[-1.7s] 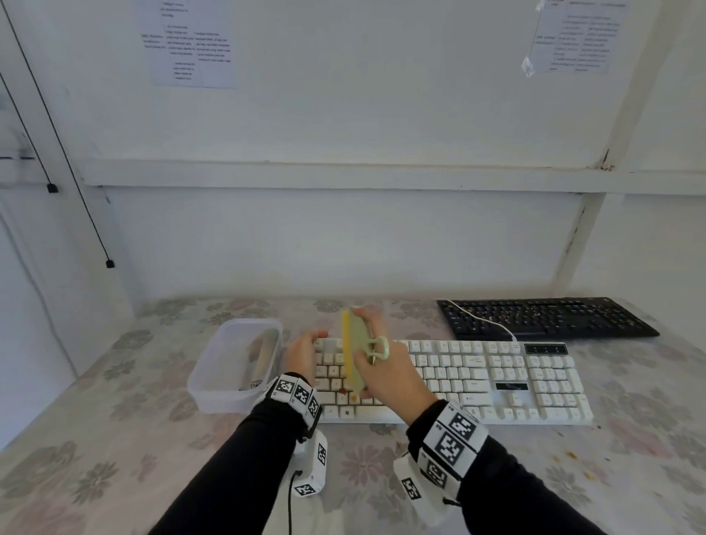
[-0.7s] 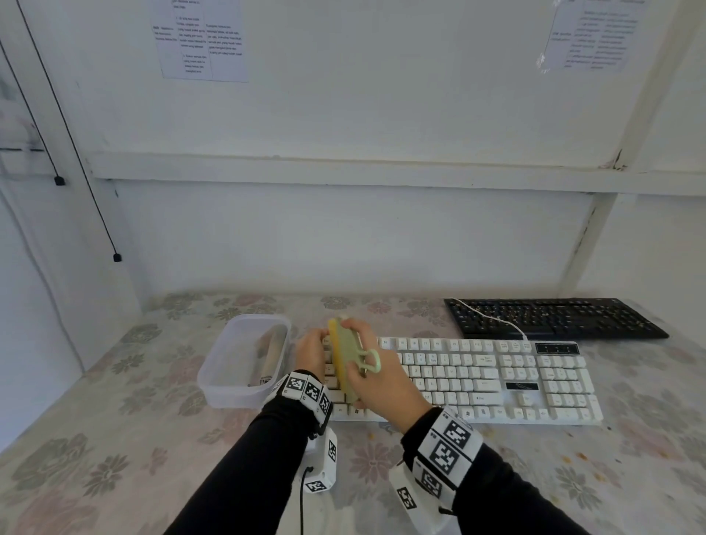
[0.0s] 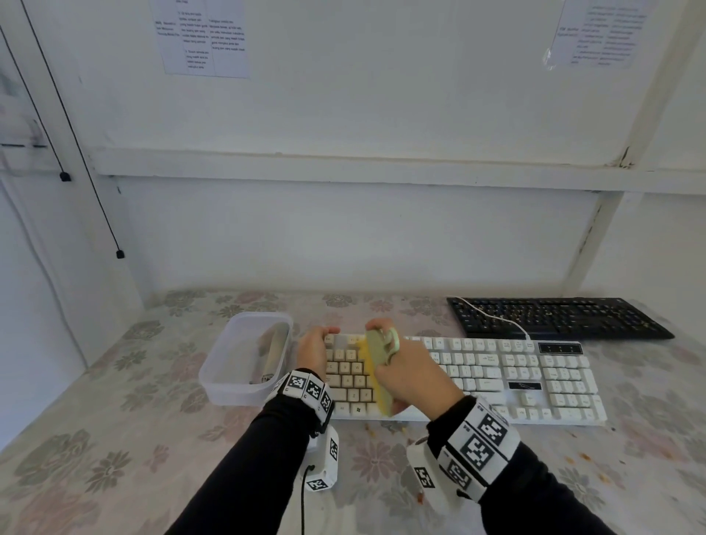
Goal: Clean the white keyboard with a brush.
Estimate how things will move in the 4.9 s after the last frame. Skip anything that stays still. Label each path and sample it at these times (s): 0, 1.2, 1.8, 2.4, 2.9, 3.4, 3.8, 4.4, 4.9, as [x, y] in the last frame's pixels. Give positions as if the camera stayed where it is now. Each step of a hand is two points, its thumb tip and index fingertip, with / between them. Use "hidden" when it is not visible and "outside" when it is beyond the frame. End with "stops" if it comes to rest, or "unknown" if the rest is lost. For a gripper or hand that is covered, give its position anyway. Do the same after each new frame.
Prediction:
pale green brush with yellow bristles: [376, 370] [380, 355] [387, 375] [365, 364] [359, 372] [355, 374] [330, 364] [335, 381] [350, 377]
left hand: [325, 331]/[342, 330] [326, 330]/[342, 330] [326, 331]/[341, 330] [323, 331]/[341, 332] [327, 332]/[341, 335] [334, 332]/[341, 341] [326, 341]/[333, 344] [328, 338]/[336, 342] [331, 334]/[338, 339]
right hand: [386, 359]/[361, 322] [387, 364]/[367, 323] [394, 367]/[371, 329] [368, 348]/[349, 314] [363, 353]/[344, 328] [359, 358]/[338, 328] [331, 352]/[319, 323] [341, 372]/[325, 341] [361, 382]/[336, 344]

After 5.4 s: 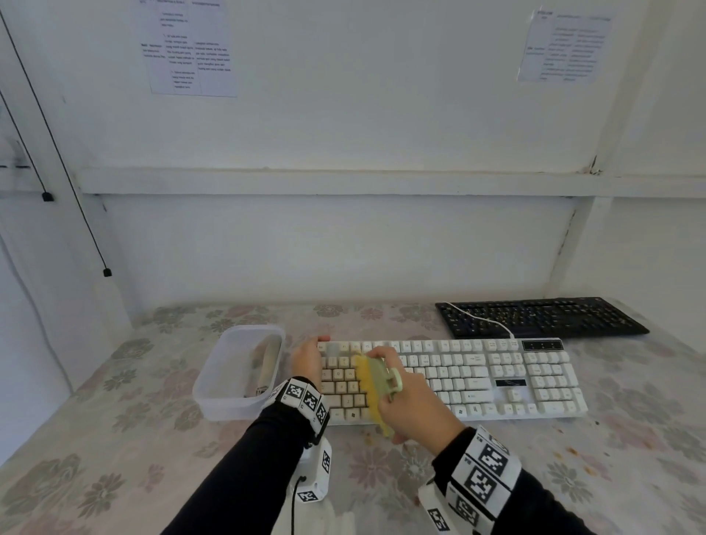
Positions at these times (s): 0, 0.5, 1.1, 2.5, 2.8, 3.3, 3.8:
pale green brush with yellow bristles: [376, 390] [354, 396] [379, 391] [401, 367] [381, 335] [361, 333] [353, 340]
right hand: [386, 392]/[361, 352] [364, 404]/[342, 366] [383, 383]/[368, 348] [409, 349]/[392, 316] [384, 338]/[375, 292] [364, 334]/[357, 289] [356, 339]/[345, 298]

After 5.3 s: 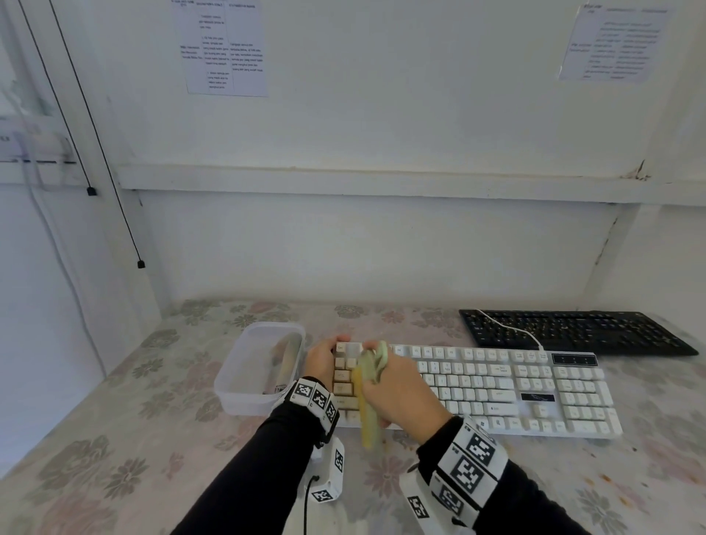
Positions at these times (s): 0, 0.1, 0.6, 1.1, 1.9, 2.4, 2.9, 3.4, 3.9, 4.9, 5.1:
pale green brush with yellow bristles: [367, 393] [357, 368] [388, 395] [392, 395] [450, 406] [415, 399] [509, 400] [447, 387] [559, 391] [383, 329] [374, 339]
white keyboard: [471, 389] [471, 390] [469, 388] [467, 391] [463, 390] [460, 387] [455, 385] [455, 382] [450, 381] [461, 389] [465, 390]
left hand: [342, 341]/[351, 344] [341, 340]/[352, 346] [349, 340]/[354, 346] [347, 345]/[355, 349] [337, 347]/[340, 351] [342, 341]/[349, 353] [337, 350]/[328, 355] [322, 356]/[327, 343] [326, 354]/[329, 350] [340, 340]/[343, 349] [335, 335]/[350, 348]
right hand: [364, 372]/[352, 344] [356, 368]/[349, 328] [388, 389]/[370, 359] [405, 387]/[379, 375] [475, 399]/[461, 401] [436, 397]/[416, 391] [537, 399]/[525, 401] [472, 387]/[459, 384] [583, 391]/[584, 389] [397, 323]/[390, 317] [385, 332]/[382, 326]

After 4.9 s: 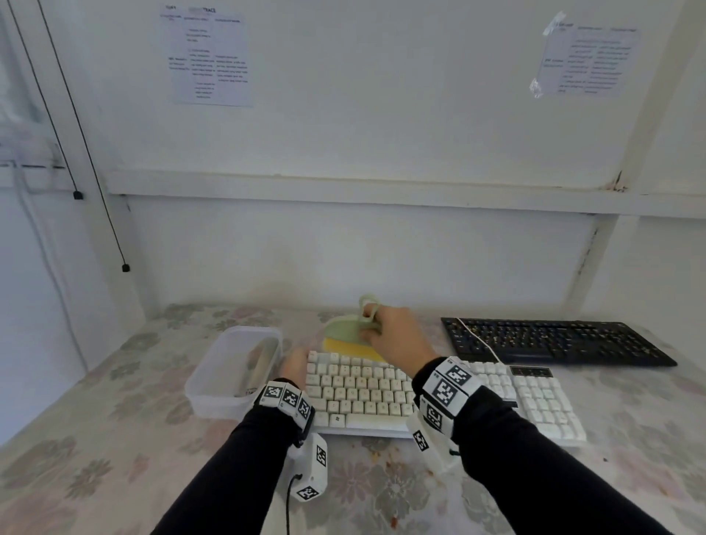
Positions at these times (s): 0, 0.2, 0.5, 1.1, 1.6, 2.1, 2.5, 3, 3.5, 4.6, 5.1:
pale green brush with yellow bristles: [352, 333] [343, 342] [404, 348] [316, 335] [379, 351] [505, 356] [559, 354] [434, 329] [322, 356] [454, 373] [520, 372]
right hand: [366, 327]/[360, 321] [354, 336]/[353, 331] [420, 339]/[412, 336] [331, 334]/[310, 323] [397, 347]/[382, 350] [535, 356]/[526, 357] [595, 351]/[584, 351] [454, 332]/[443, 324] [344, 354]/[322, 345] [482, 368]/[479, 376] [548, 377]/[546, 380]

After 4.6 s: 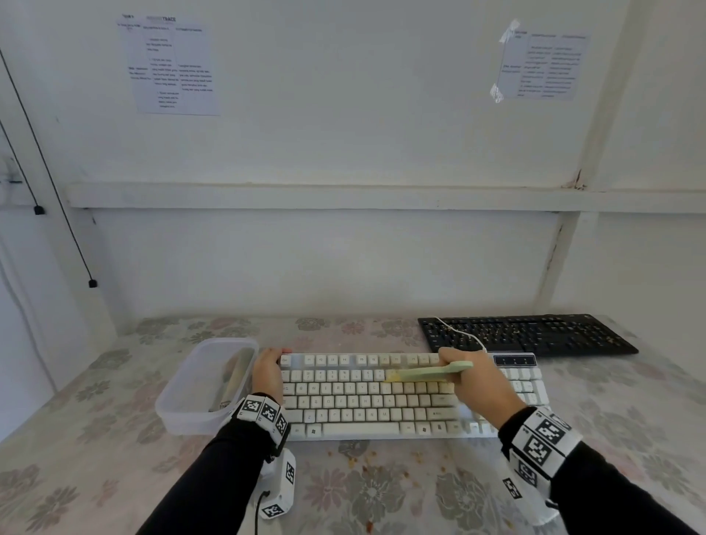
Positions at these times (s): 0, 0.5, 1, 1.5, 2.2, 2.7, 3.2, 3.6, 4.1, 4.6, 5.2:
pale green brush with yellow bristles: [426, 374] [489, 369] [552, 369] [489, 331] [304, 381] [303, 381] [355, 387] [413, 387] [502, 384] [541, 358] [324, 375]
right hand: [452, 367]/[449, 375] [515, 372]/[513, 375] [584, 373]/[584, 376] [510, 335]/[499, 331] [331, 373]/[311, 370] [333, 379]/[307, 370] [383, 381]/[363, 381] [440, 381]/[421, 385] [533, 380]/[519, 383] [579, 360]/[556, 357] [353, 375]/[335, 375]

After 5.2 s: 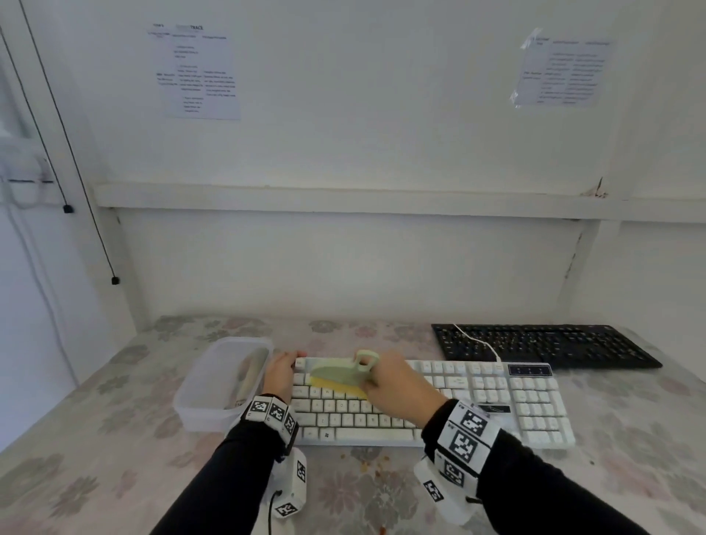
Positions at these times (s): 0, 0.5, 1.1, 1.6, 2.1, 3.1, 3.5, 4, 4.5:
pale green brush with yellow bristles: [340, 377] [324, 397] [328, 402] [379, 404] [463, 405] [595, 400] [533, 382] [548, 383] [558, 388]
right hand: [368, 378]/[351, 377] [356, 393]/[334, 398] [363, 399]/[337, 396] [412, 401]/[391, 402] [495, 400]/[477, 403] [652, 394]/[626, 395] [559, 383]/[553, 390] [587, 380]/[563, 382] [603, 388]/[563, 372]

